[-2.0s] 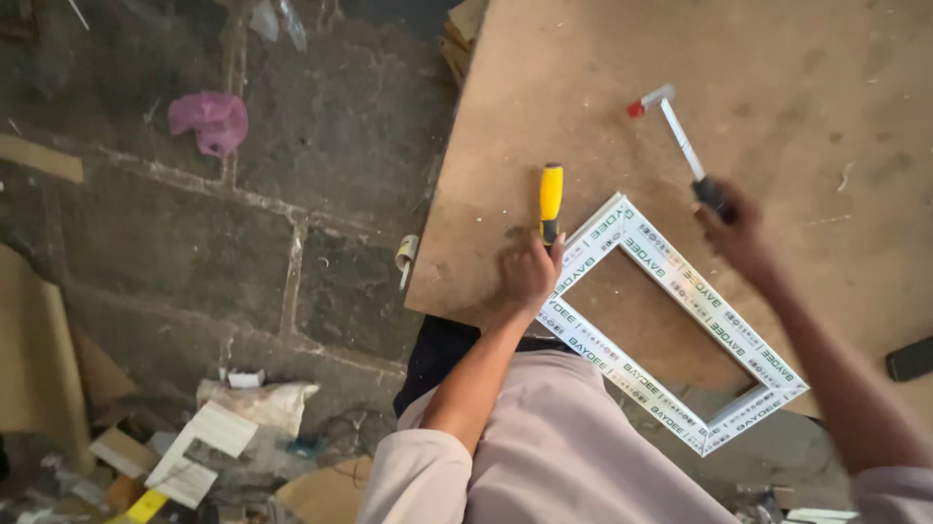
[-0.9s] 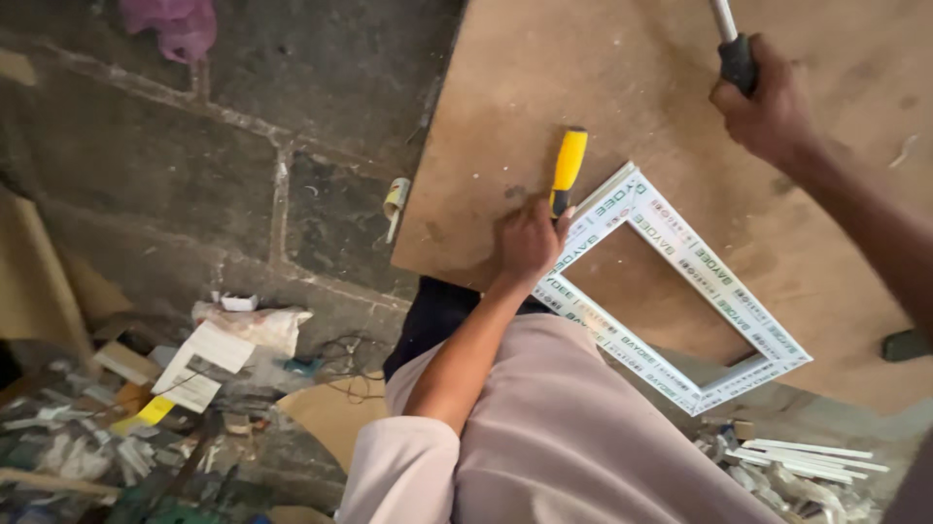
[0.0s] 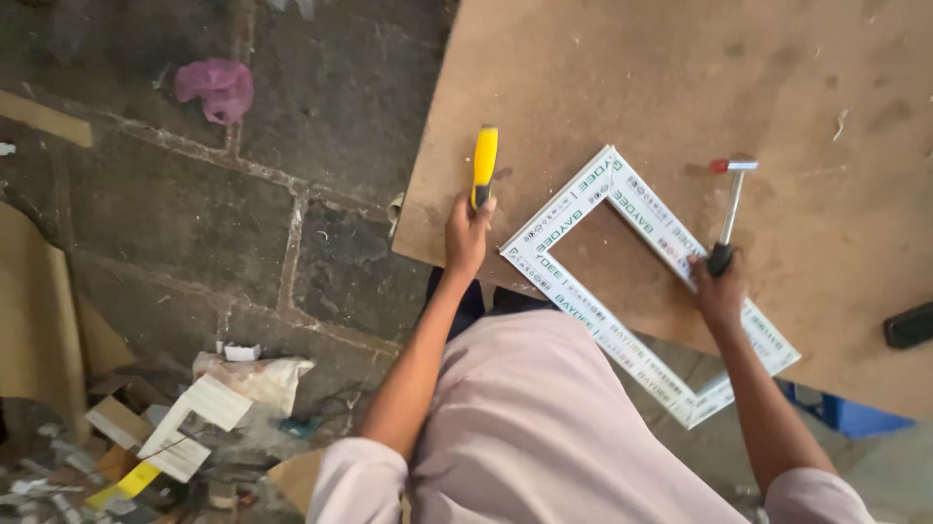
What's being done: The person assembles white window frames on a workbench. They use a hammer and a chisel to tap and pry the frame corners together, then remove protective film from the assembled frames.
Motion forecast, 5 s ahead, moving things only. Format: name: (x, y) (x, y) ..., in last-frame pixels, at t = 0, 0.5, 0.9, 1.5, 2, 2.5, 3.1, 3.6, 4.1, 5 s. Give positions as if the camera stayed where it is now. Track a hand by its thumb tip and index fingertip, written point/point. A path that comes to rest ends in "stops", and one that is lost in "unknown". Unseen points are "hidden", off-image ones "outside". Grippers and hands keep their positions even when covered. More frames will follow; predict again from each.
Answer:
white window frame with printed film: (650, 285) (646, 286) (620, 330) (640, 314) (635, 302) (535, 253) (582, 226) stops
yellow-handled chisel: (481, 186) (503, 216) (576, 225) (577, 220) (660, 143) (712, 196) (714, 211) (714, 198) (727, 190) (717, 187)
hammer with red tip and black grip: (730, 218) (742, 222) (706, 204) (674, 179) (746, 185) (667, 289) (778, 255) (761, 243) (771, 232) (696, 286)
left hand: (496, 204)/(488, 206) (509, 232)/(497, 229) (585, 227)/(562, 216) (585, 225)/(563, 216) (662, 159)/(652, 136) (704, 206)/(718, 187) (719, 211)/(725, 201) (733, 202)/(749, 171) (739, 198)/(747, 161) (724, 200)/(723, 174)
right hand: (696, 261)/(722, 261) (696, 256)/(712, 265) (682, 237)/(698, 226) (664, 225)/(686, 219) (702, 224)/(713, 236) (633, 280)/(627, 288) (750, 238)/(755, 247) (746, 222)/(755, 233) (758, 215)/(764, 226) (705, 309)/(701, 287)

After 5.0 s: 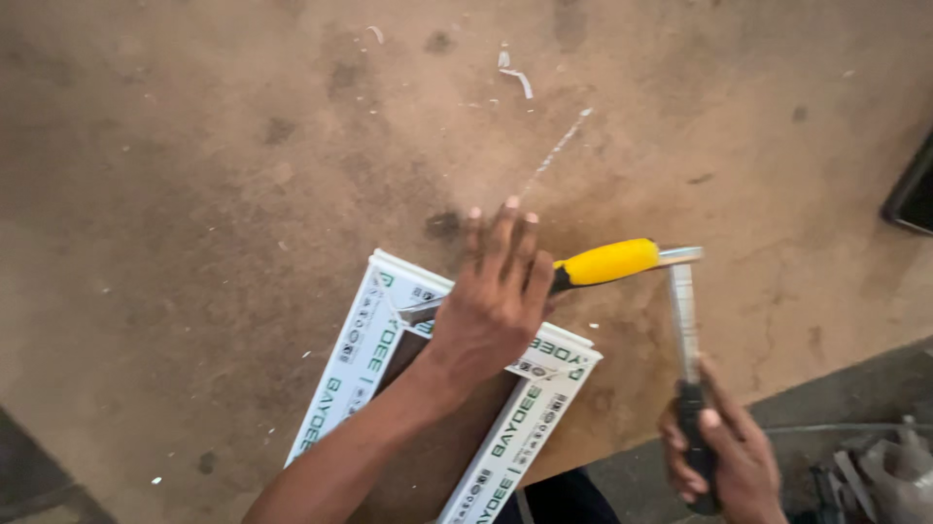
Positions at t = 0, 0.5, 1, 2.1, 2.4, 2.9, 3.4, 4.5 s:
yellow-handled chisel: (542, 279) (539, 285) (540, 283) (555, 289) (551, 298) (543, 296) (524, 300) (546, 311)
hammer with red tip and black grip: (688, 364) (683, 360) (686, 352) (717, 359) (692, 362) (688, 366) (737, 388) (702, 383)
left hand: (569, 291)/(541, 251) (552, 297)/(533, 257) (549, 297)/(529, 267) (566, 305)/(548, 270) (560, 288)/(550, 269) (541, 291)/(534, 269) (533, 315)/(519, 274) (559, 294)/(538, 279)
right hand: (717, 413)/(705, 355) (729, 416)/(695, 446) (708, 421)/(672, 398) (711, 429)/(699, 387) (679, 431)/(650, 400) (684, 436)/(691, 379) (710, 446)/(716, 389) (688, 458)/(702, 396)

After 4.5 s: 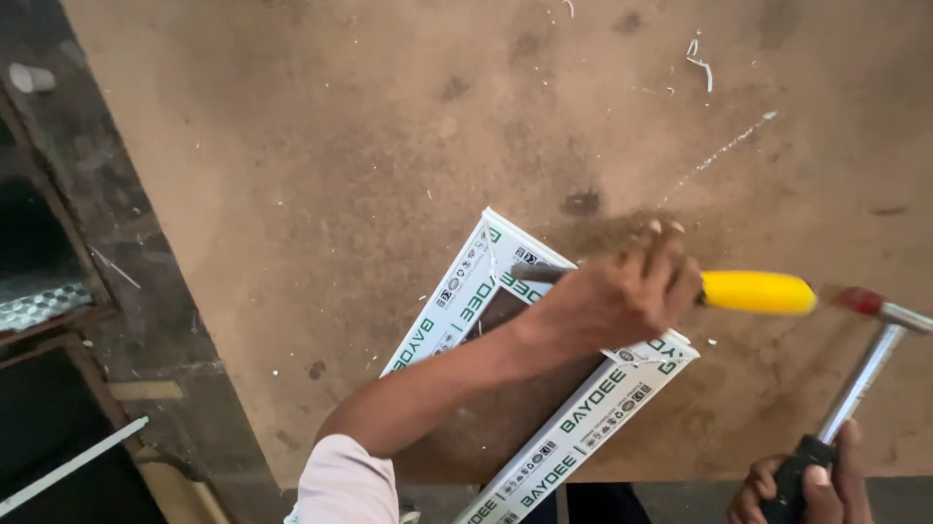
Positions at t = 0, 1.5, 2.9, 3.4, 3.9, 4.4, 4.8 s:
yellow-handled chisel: (671, 284) (645, 236) (625, 220) (652, 263) (695, 317) (700, 308) (692, 295)
hammer with red tip and black grip: (845, 405) (815, 349) (835, 343) (824, 278) (839, 372) (860, 345) (857, 330)
left hand: (691, 268)/(668, 249) (659, 269)/(651, 211) (640, 241)/(623, 200) (660, 252)/(652, 228) (702, 312)/(698, 283) (705, 302)/(699, 279) (706, 292)/(724, 256)
right hand: (809, 481)/(842, 419) (875, 437)/(835, 431) (843, 406)/(826, 377) (727, 335)/(829, 295) (761, 404)/(840, 370) (825, 358)/(877, 328) (815, 337)/(854, 318)

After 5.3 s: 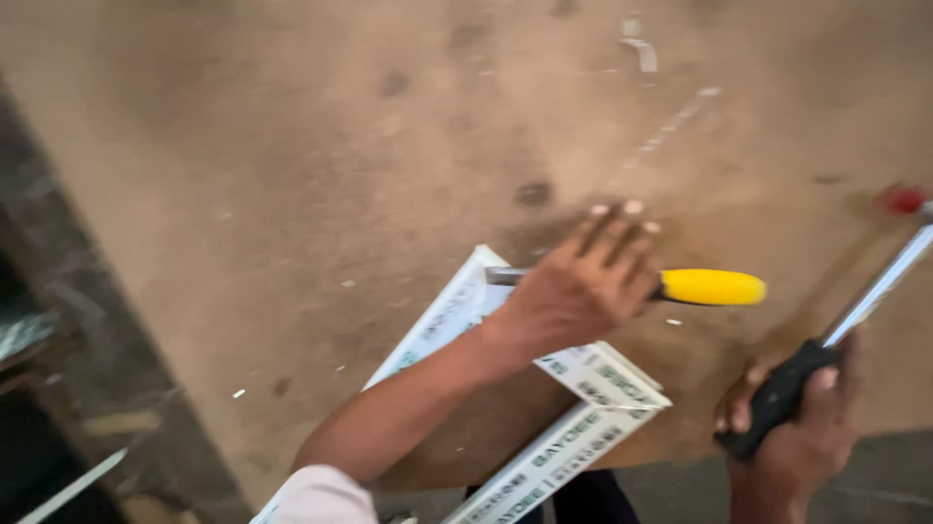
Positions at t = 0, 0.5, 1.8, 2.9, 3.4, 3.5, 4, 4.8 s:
yellow-handled chisel: (634, 282) (614, 277) (632, 268) (610, 267) (627, 269) stops
hammer with red tip and black grip: (843, 329) (744, 394) (780, 389) (723, 393) (856, 428) (765, 392) (784, 404) (820, 404)
left hand: (646, 295)/(636, 260) (635, 288)/(632, 248) (645, 278)/(638, 239) (643, 280)/(632, 234) (648, 291)/(634, 246) stops
right hand: (823, 378)/(849, 336) (761, 452)/(761, 396) (800, 448)/(795, 394) (768, 462)/(753, 410) (828, 461)/(825, 404) (791, 447)/(798, 397) (770, 462)/(783, 395) (795, 459)/(810, 393)

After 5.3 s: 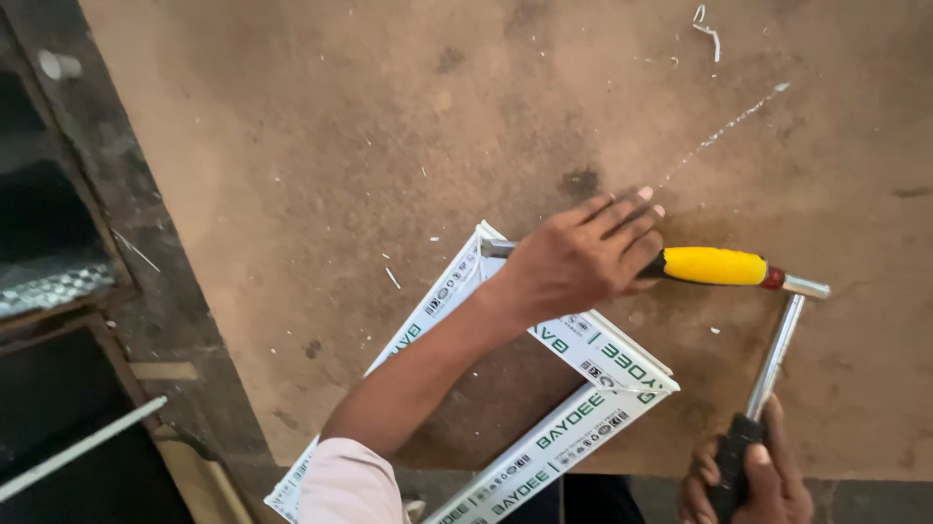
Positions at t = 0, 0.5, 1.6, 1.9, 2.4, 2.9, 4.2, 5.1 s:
white window frame with printed film: (464, 399) (464, 399) (464, 399) (464, 399) (504, 367) (499, 369) (513, 396) (491, 392)
yellow-handled chisel: (634, 259) (634, 265) (601, 365) (602, 372) (555, 370) (549, 372) (559, 411) (527, 365)
hammer with red tip and black grip: (761, 396) (829, 411) (865, 293) stops
left hand: (655, 287)/(651, 236) (650, 291)/(649, 239) (608, 415)/(603, 384) (480, 349)/(493, 343) (462, 232)/(452, 267) (458, 230)/(449, 272) (448, 238)/(446, 278) (442, 222)/(449, 259)
right hand: (796, 461)/(786, 420) (798, 458)/(785, 401) (619, 431)/(653, 373) (594, 431)/(629, 391) (549, 417)/(567, 382) (546, 421)/(563, 386) (551, 458)/(573, 426) (521, 408)/(537, 370)

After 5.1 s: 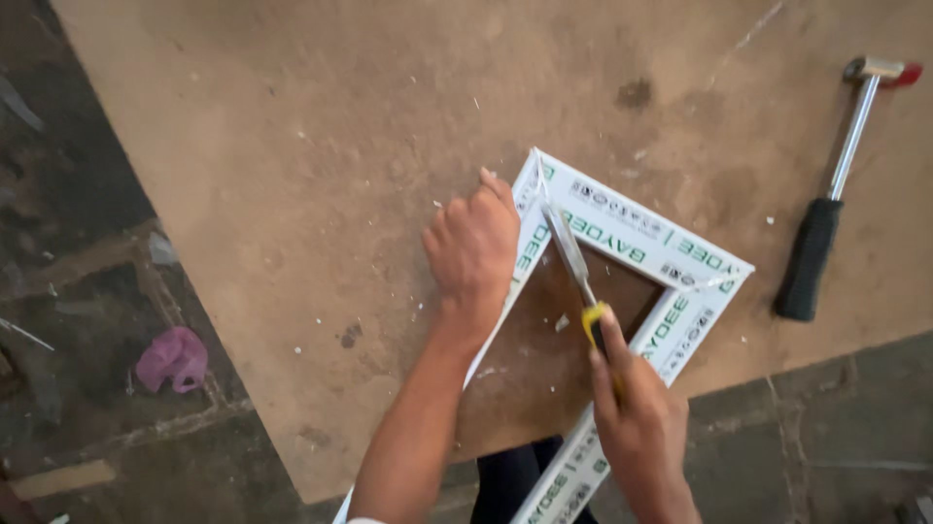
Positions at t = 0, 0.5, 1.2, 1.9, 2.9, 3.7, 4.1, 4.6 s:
white window frame with printed film: (542, 357) (546, 361) (547, 364) (534, 363) (532, 368) (547, 414) (543, 419) (630, 415)
yellow-handled chisel: (592, 307) (590, 301) (587, 307) (561, 266) (694, 106) (722, 122) (713, 142) (820, 183)
left hand: (485, 174)/(486, 220) (487, 170)/(490, 216) (480, 172)/(484, 218) (470, 173)/(478, 219) (562, 186)/(512, 191) (594, 142)/(563, 143) (582, 177)/(562, 146) (551, 423)/(483, 383)
right hand: (592, 355)/(606, 307) (593, 349)/(606, 305) (575, 339)/(591, 295) (561, 315)/(578, 261) (682, 185)/(721, 135) (718, 199)/(759, 144) (716, 218)/(734, 181) (822, 209)/(837, 173)

